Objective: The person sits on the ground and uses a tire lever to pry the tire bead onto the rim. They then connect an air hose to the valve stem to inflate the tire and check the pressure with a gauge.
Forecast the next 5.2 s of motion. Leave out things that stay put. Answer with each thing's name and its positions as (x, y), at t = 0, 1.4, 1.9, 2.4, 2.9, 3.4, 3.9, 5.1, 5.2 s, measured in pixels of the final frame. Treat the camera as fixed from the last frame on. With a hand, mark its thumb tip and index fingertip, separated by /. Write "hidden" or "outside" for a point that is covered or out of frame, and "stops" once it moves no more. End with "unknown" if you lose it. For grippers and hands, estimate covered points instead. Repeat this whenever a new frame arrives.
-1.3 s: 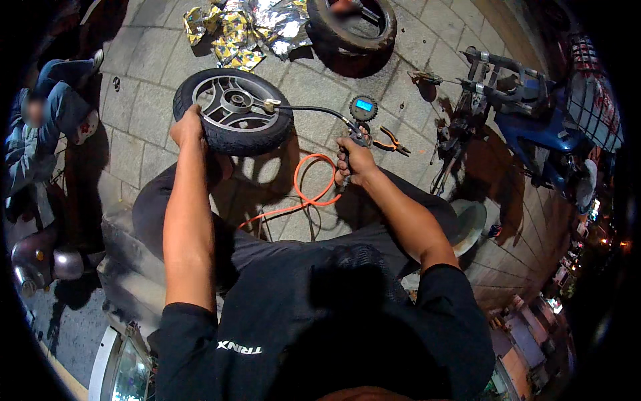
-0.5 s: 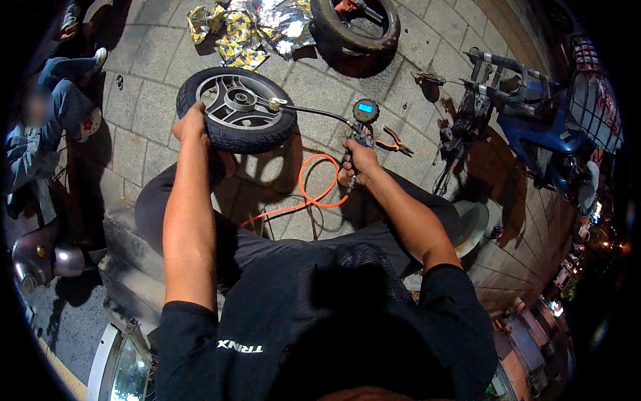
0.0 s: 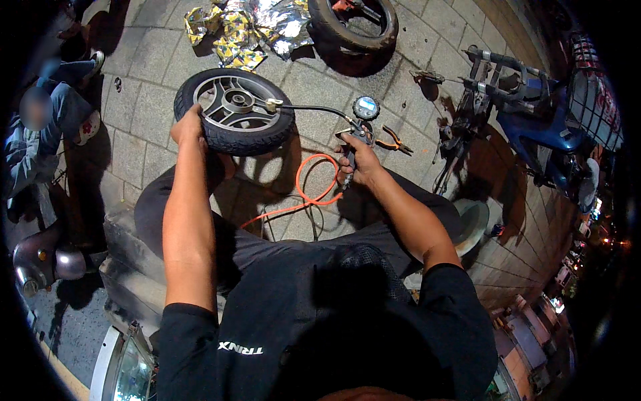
left hand: (199, 105)/(195, 119) (228, 87)/(200, 103) (217, 90)/(193, 104) (211, 92)/(189, 108) (202, 103)/(184, 116) (209, 99)/(192, 112) (222, 93)/(191, 107) (226, 95)/(196, 108) (225, 96)/(196, 109)
right hand: (345, 136)/(343, 141) (354, 136)/(352, 146) (350, 136)/(349, 147) (344, 147)/(344, 154) (338, 142)/(344, 153) (341, 141)/(345, 152) (337, 144)/(355, 145) (300, 105)/(310, 104) (299, 113)/(309, 111)

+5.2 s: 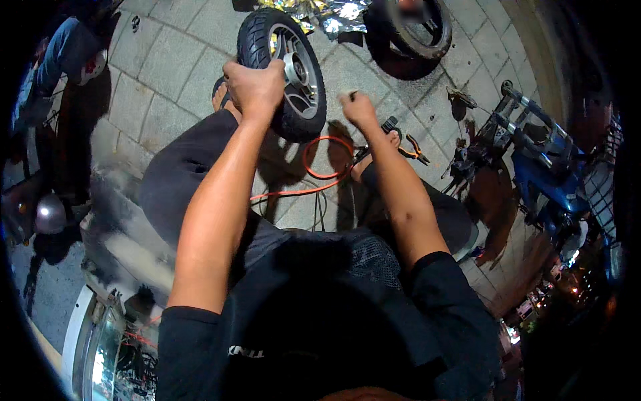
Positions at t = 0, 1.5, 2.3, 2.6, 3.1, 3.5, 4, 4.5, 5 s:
black tire on silver spoked rim: (283, 74) (267, 105) (275, 90) (298, 102) (319, 95) (304, 107) (248, 70) (239, 69) (234, 41)
left hand: (273, 63)/(231, 69) (236, 91)/(238, 87) (257, 86)/(252, 95) (282, 154)/(273, 147) (267, 176)/(262, 166) (286, 172)/(262, 140) (225, 86)/(208, 84) (214, 70)/(201, 75) (218, 66)/(224, 65)
right hand: (333, 99)/(341, 98) (263, 139)/(270, 128) (277, 130)/(281, 118) (323, 103)/(337, 99) (351, 111)/(358, 116) (345, 105)/(340, 107) (399, 82)/(390, 75) (373, 116)/(375, 108) (356, 116)/(367, 111)

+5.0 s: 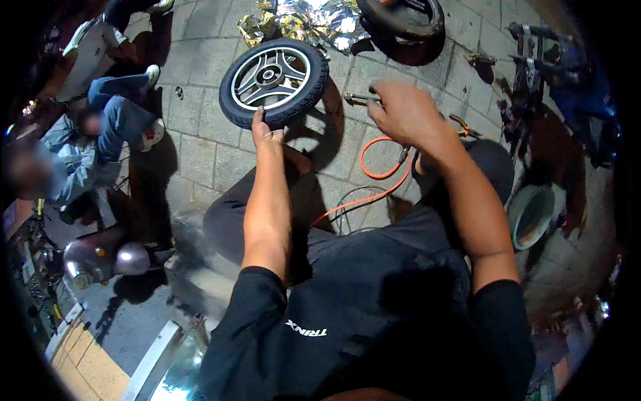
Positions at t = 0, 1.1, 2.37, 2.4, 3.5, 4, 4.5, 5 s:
black tire on silver spoked rim: (272, 82) (291, 89) stops
tire inflator with digital gauge and hose: (416, 122) (416, 122) (416, 122) (416, 122) (416, 122) (416, 122) (387, 131) (383, 131)
left hand: (266, 105)/(271, 103) (396, 190)/(403, 180) (369, 206)/(378, 194) (369, 203)/(377, 192) (367, 179)/(370, 162) (370, 181)/(372, 164) (373, 186)/(377, 169) (372, 190)/(380, 173)
right hand: (378, 104)/(387, 98) (338, 306)/(292, 271) (279, 115)/(271, 113) (285, 112)/(276, 111) (320, 89)/(320, 87) (318, 86)/(320, 85) (330, 100)/(319, 90) (338, 99)/(329, 98)

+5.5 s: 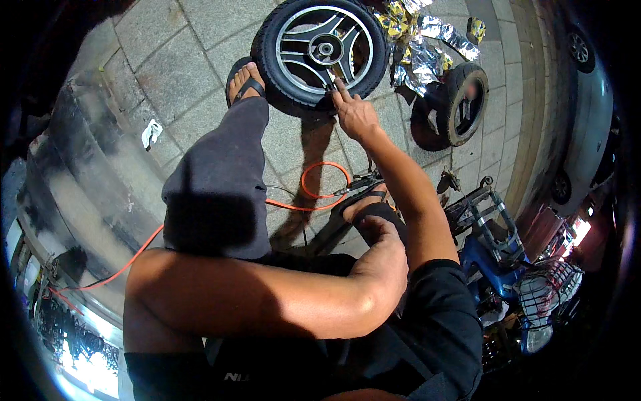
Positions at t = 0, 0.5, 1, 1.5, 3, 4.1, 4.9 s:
black tire on silver spoked rim: (322, 52) (322, 52) (322, 52) (321, 51) (320, 54) (320, 52) (338, 47)
tire inflator with digital gauge and hose: (367, 179) (367, 180) (382, 173) stops
left hand: (371, 276)/(375, 257) (368, 276)/(375, 259) (365, 277)/(370, 259) (358, 270)/(361, 251) (352, 270)/(357, 251) (355, 270)/(356, 251) (366, 243)/(367, 226)
right hand: (341, 110)/(338, 95) (347, 108)/(344, 95) (331, 112)/(338, 116) (332, 94)/(321, 102) (324, 102)/(310, 103) (322, 102)/(309, 103) (334, 93)/(314, 86)

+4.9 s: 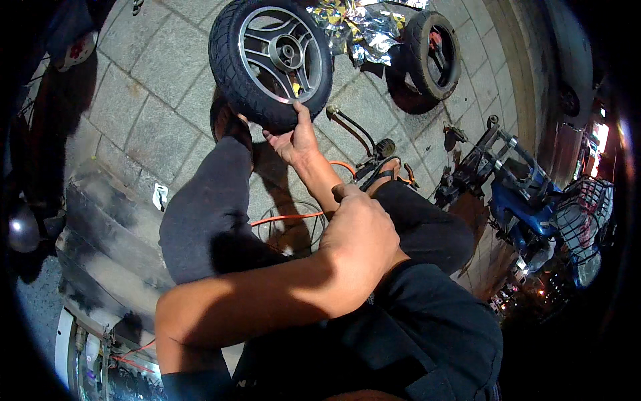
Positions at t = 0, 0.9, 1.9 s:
left hand: (362, 235)/(360, 218) (363, 236)/(360, 221) (351, 244)/(362, 221)

